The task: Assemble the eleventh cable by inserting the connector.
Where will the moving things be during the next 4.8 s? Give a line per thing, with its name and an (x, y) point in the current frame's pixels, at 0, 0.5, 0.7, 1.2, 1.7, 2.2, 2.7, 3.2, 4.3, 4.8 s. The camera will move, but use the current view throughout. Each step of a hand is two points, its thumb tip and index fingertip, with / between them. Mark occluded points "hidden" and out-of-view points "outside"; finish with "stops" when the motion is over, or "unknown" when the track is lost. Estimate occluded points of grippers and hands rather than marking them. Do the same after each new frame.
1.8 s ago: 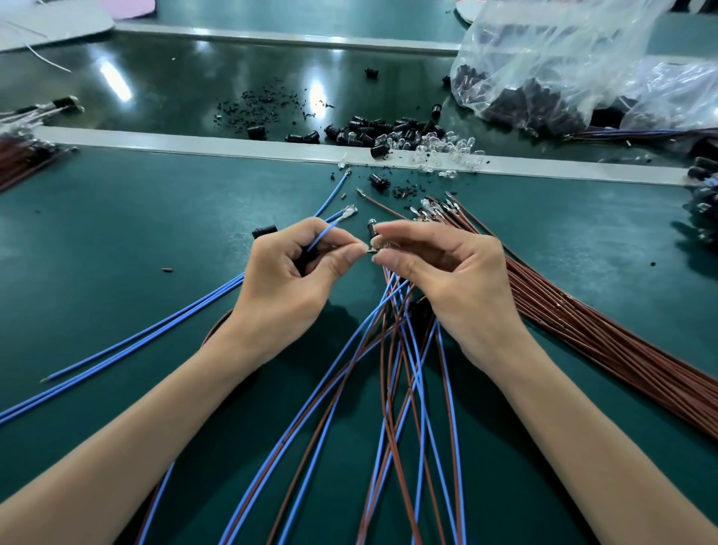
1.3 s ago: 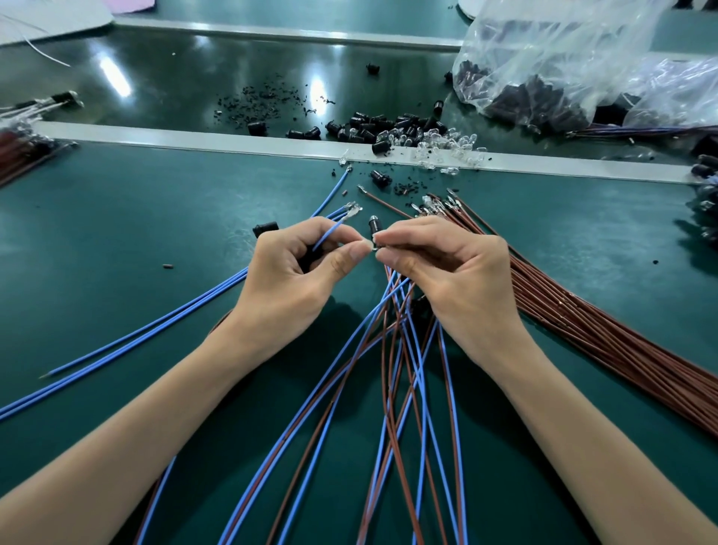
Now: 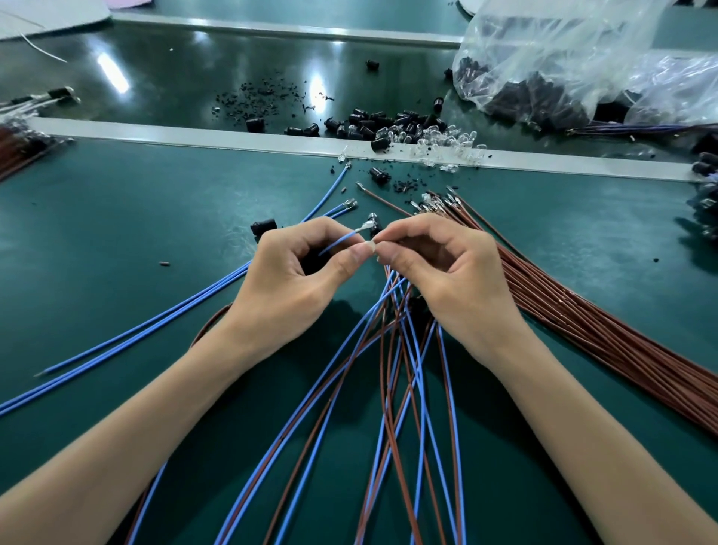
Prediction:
right hand: (374, 251)/(373, 238) (376, 258)/(375, 239) (377, 260)/(377, 238) (377, 264)/(379, 237) (377, 269)/(382, 248) (380, 248)/(381, 237) (381, 243)/(383, 228) (379, 243)/(381, 228) (382, 247)/(380, 234) (377, 256)/(377, 227)

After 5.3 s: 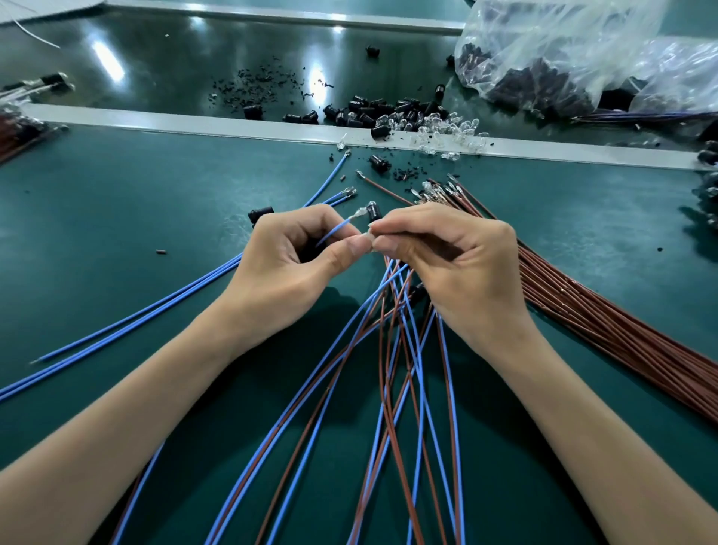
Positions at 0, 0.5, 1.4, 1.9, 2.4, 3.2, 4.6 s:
left hand: (371, 237)/(362, 252) (370, 235)/(361, 244) (370, 236)/(366, 249) (372, 235)/(364, 245) (365, 234)/(370, 238) (370, 246)/(377, 246) (379, 238)/(378, 240)
right hand: (375, 240)/(372, 214) (373, 239)/(376, 213) (371, 237)/(377, 200) (377, 233)/(373, 208) (378, 238)/(385, 206) (386, 256)/(383, 223) (383, 236)/(384, 225)

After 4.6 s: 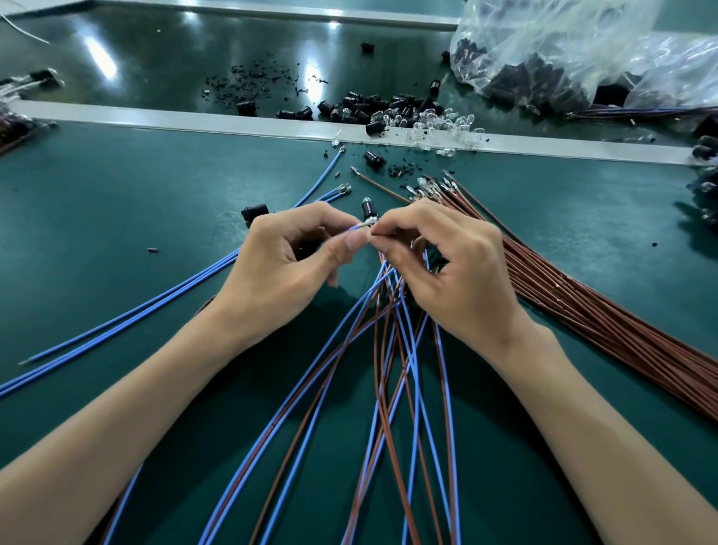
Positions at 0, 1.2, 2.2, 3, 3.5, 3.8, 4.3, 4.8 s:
left hand: (372, 233)/(371, 236) (357, 225)/(350, 234) (361, 230)/(359, 234) (361, 232)/(356, 242) (359, 231)/(358, 243) (352, 216)/(355, 211) (344, 205)/(360, 201) (346, 204)/(350, 189)
right hand: (377, 232)/(378, 220) (366, 235)/(360, 222) (368, 242)/(367, 206) (367, 240)/(366, 218) (365, 238)/(363, 217) (366, 236)/(367, 209) (357, 245)/(359, 224) (364, 233)/(369, 214)

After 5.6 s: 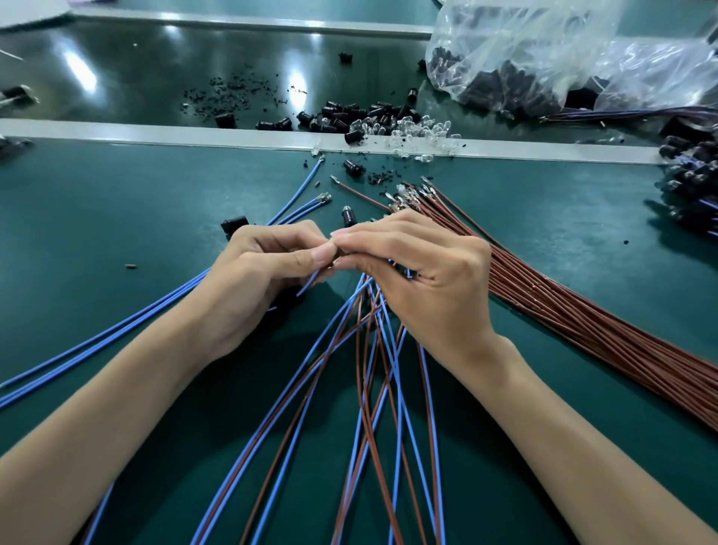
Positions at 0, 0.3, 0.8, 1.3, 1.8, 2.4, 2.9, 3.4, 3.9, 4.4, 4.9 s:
blue and brown cable with black socket: (288, 297) (285, 299) (293, 282) (289, 261) (328, 249) (327, 256) (332, 262) (353, 271) (373, 268) (385, 265) (385, 265)
black plastic socket: (353, 169) (353, 169) (353, 169) (353, 169) (353, 169) (353, 169) (353, 169) (353, 169) (353, 169) (341, 152) (277, 227)
left hand: (337, 256)/(338, 278) (337, 268)/(336, 286) (332, 254)/(353, 264) (307, 278)/(297, 265) (327, 256)/(327, 266) (319, 235)/(320, 291) (323, 248)/(322, 305) (346, 260)/(327, 314) (349, 294)/(346, 329) (303, 218)/(300, 237) (299, 213)/(286, 253)
right hand: (342, 249)/(344, 228) (339, 261)/(338, 242) (343, 251)/(341, 229) (361, 234)/(360, 219) (349, 251)/(349, 233) (350, 253)/(351, 229) (341, 261)/(341, 236) (327, 278)/(339, 266) (368, 245)/(377, 252) (337, 160)/(336, 155) (442, 220)/(459, 222)

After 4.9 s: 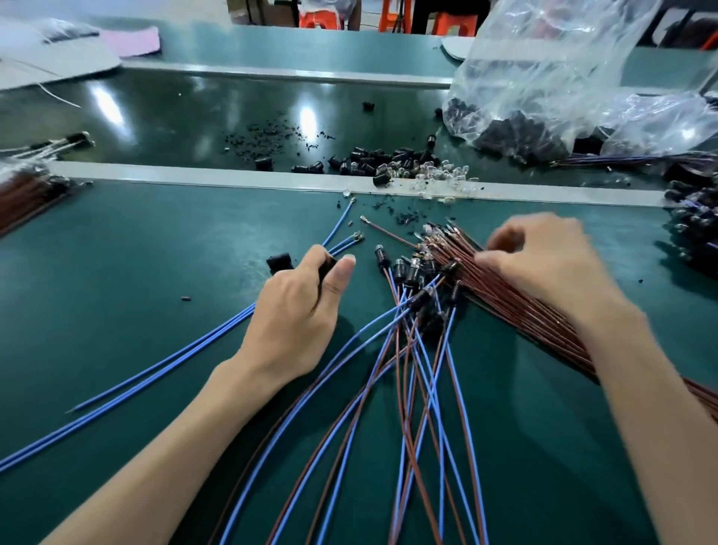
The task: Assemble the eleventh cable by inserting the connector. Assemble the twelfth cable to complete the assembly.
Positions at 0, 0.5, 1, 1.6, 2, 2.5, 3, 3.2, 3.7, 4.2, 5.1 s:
black plastic socket: (328, 266) (337, 279) (397, 309) (371, 297) (356, 277) (366, 291) (374, 290) (387, 299) (394, 305) (397, 308) (399, 301)
brown wire with metal terminal: hidden (499, 262) (405, 252) (452, 235) (515, 220) (530, 236) (541, 242) (549, 255) (530, 240) (474, 248) (404, 288)
left hand: (348, 255)/(331, 288) (359, 267)/(334, 296) (401, 285)/(409, 334) (396, 291)/(370, 330) (369, 275)/(361, 301) (387, 295)/(391, 274) (397, 307)/(382, 276) (406, 315)/(391, 297) (404, 316)/(400, 309) (412, 312)/(406, 310) (412, 307)/(406, 307)
right hand: (467, 258)/(482, 260) (499, 254)/(500, 266) (412, 186)/(405, 183) (414, 246)/(402, 257) (441, 234)/(453, 232) (409, 258)/(416, 256) (413, 253)/(425, 251) (404, 265)/(412, 264) (430, 236)/(427, 267) (388, 281)/(393, 292) (440, 234)/(424, 249)

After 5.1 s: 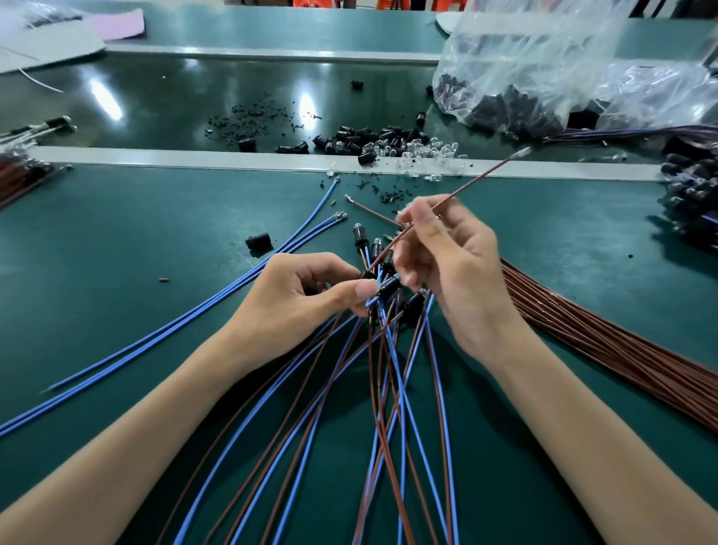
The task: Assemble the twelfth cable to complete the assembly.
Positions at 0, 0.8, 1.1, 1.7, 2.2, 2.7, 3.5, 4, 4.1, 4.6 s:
black plastic socket: (367, 276) (284, 243) (272, 243) (295, 258) (318, 278) (326, 266) (337, 282) (348, 278) (348, 273) (352, 266)
brown wire with metal terminal: (376, 264) (259, 367) (244, 366) (262, 378) (252, 399) (262, 389) (264, 390) (270, 375) (266, 373) (254, 374)
blue wire with metal terminal: hidden (170, 331) (168, 337) (351, 243) (451, 214) (471, 174) (496, 141) (498, 180) (498, 176) (513, 193)
left hand: (382, 283)/(379, 284) (311, 235)/(285, 258) (289, 247)/(267, 256) (341, 243)/(311, 258) (351, 269)/(335, 286) (344, 261)/(332, 287) (365, 279)/(354, 295) (373, 290)/(380, 241) (366, 285)/(361, 252) (362, 278)/(364, 262)
right hand: (410, 206)/(397, 224) (448, 193)/(423, 222) (433, 207)/(410, 240) (364, 218)/(354, 249) (491, 175)/(471, 200) (439, 191)/(430, 208) (419, 196)/(418, 212) (381, 225)/(391, 223) (382, 224)/(392, 223) (387, 224)/(403, 220)

